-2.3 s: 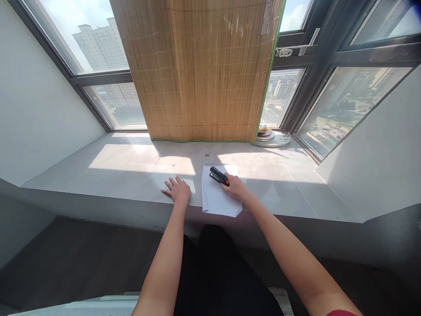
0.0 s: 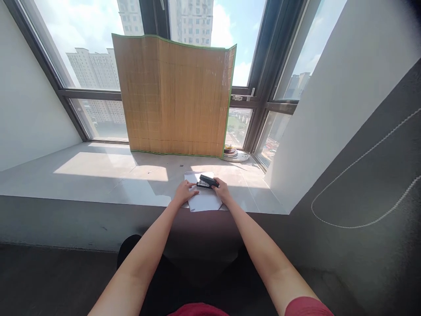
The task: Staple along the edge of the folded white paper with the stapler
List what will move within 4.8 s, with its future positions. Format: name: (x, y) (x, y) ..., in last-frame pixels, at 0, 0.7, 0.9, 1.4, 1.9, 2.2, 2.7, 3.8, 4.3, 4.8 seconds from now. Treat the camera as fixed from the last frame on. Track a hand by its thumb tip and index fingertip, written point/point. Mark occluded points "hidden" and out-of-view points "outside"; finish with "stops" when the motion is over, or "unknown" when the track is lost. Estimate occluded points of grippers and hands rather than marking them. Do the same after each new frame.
black stapler with orange button: (207, 182) (206, 183) (205, 183) (205, 184) (205, 183) (198, 184) (209, 182) (202, 185) (208, 187) (208, 187)
left hand: (197, 191)/(196, 184) (190, 181)/(194, 184) (190, 181)/(194, 183) (187, 179)/(191, 181) (186, 177)/(187, 174) (181, 178)/(190, 174) (186, 181)/(187, 174) (200, 182)/(200, 184) (196, 178)/(190, 189) (198, 178)/(190, 189)
right hand: (213, 186)/(211, 180) (216, 180)/(213, 185) (215, 181)/(213, 187) (207, 188)/(208, 183) (210, 187)/(204, 179) (206, 189)/(196, 186) (210, 186)/(208, 179) (201, 184)/(196, 183) (229, 173)/(227, 173) (230, 183)/(231, 179)

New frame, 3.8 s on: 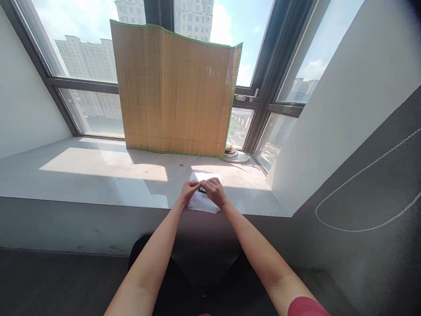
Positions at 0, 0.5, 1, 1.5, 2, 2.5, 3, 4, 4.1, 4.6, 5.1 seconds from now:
small strip of staples: (181, 165) (181, 165) (181, 165) (181, 165) (183, 173) (190, 179) (194, 184) (196, 186) (196, 186) (197, 187) hidden
left hand: (203, 184)/(203, 186) (198, 179)/(192, 190) (201, 180)/(192, 191) (185, 168)/(186, 169) (181, 174)/(185, 174) (190, 179)/(192, 180) (193, 185)/(196, 184) (197, 187)/(197, 188) stops
right hand: (204, 186)/(198, 185) (231, 175)/(229, 175) (232, 185)/(232, 181) (230, 187)/(232, 182) (231, 187)/(232, 182) (230, 188)/(232, 182) (210, 188)/(210, 182) (210, 191)/(206, 183) stops

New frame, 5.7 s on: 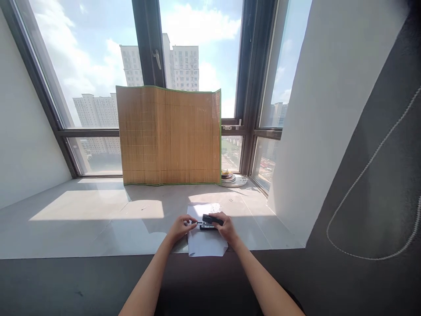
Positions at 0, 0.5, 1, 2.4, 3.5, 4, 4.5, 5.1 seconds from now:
black stapler with orange button: (211, 222) (212, 223) (208, 230) (234, 220) (231, 236) (230, 214) stops
left hand: (196, 225)/(197, 224) (195, 225)/(198, 220) (197, 231)/(197, 228) (195, 224)/(197, 221) (183, 223)/(190, 220) (186, 223)/(194, 223) (217, 217)/(216, 212) (219, 218)/(221, 214)
right hand: (213, 224)/(209, 216) (214, 223)/(209, 216) (210, 230)/(204, 223) (237, 218)/(231, 212) (233, 233)/(226, 229) (230, 214)/(223, 209) (229, 212)/(222, 204) (230, 211)/(224, 203)

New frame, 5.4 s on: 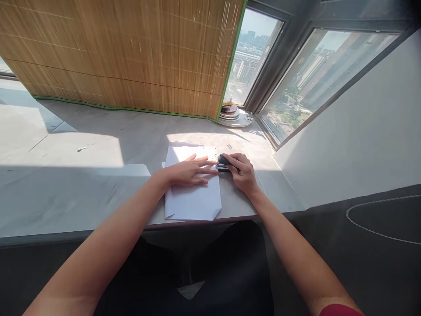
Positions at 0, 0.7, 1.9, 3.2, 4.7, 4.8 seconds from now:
black stapler with orange button: (227, 163) (226, 163) (227, 161) (233, 157) (232, 172) (232, 172)
folded white paper: (191, 185) (195, 182) (193, 182) (193, 179) (231, 182) (231, 182)
left hand: (207, 183)/(219, 175) (209, 183)/(220, 176) (208, 183)/(218, 176) (151, 157)/(146, 149) (145, 163)/(142, 154) (145, 163)/(142, 154)
right hand: (229, 164)/(222, 154) (229, 163)/(220, 155) (235, 162)/(226, 153) (235, 161)/(236, 154) (252, 166)/(247, 172) (259, 170)/(255, 175)

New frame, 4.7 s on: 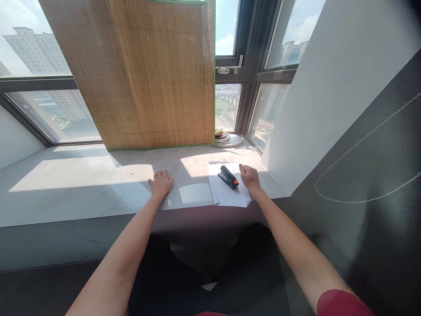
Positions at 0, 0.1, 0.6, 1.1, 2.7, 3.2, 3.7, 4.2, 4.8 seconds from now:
black stapler with orange button: (228, 177) (228, 177) (228, 177) (228, 177) (226, 178) (181, 180) stops
folded white paper: (229, 184) (229, 184) (229, 184) (229, 184) (226, 185) (180, 190) stops
left hand: (169, 176)/(167, 172) (169, 176)/(167, 172) (170, 176)/(168, 172) (169, 177)/(168, 173) (149, 186)/(145, 181) stops
right hand: (239, 169)/(239, 175) (247, 172)/(247, 177) (247, 173)/(247, 176) (247, 173)/(247, 176) (221, 168)/(219, 163) (180, 170)/(180, 162) (181, 168)/(183, 160) (238, 174)/(240, 180) (235, 172)/(239, 179)

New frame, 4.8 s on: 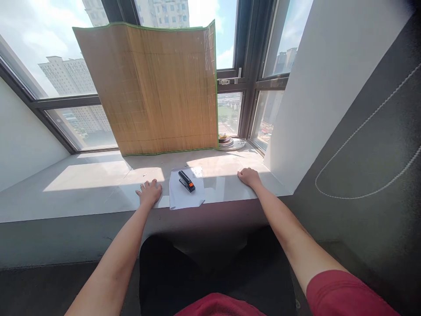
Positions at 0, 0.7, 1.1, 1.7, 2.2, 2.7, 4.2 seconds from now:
black stapler with orange button: (187, 182) (187, 182) (187, 182) (187, 182) (200, 178) (222, 172) (231, 177)
folded white paper: (187, 189) (187, 189) (187, 189) (187, 189) (201, 188) (205, 185) (209, 187)
right hand: (239, 172)/(242, 178) (240, 172)/(243, 177) (239, 172)/(242, 176) (192, 174)/(196, 174) (199, 182)/(199, 176) (224, 174)/(221, 167) (234, 180)/(228, 171)

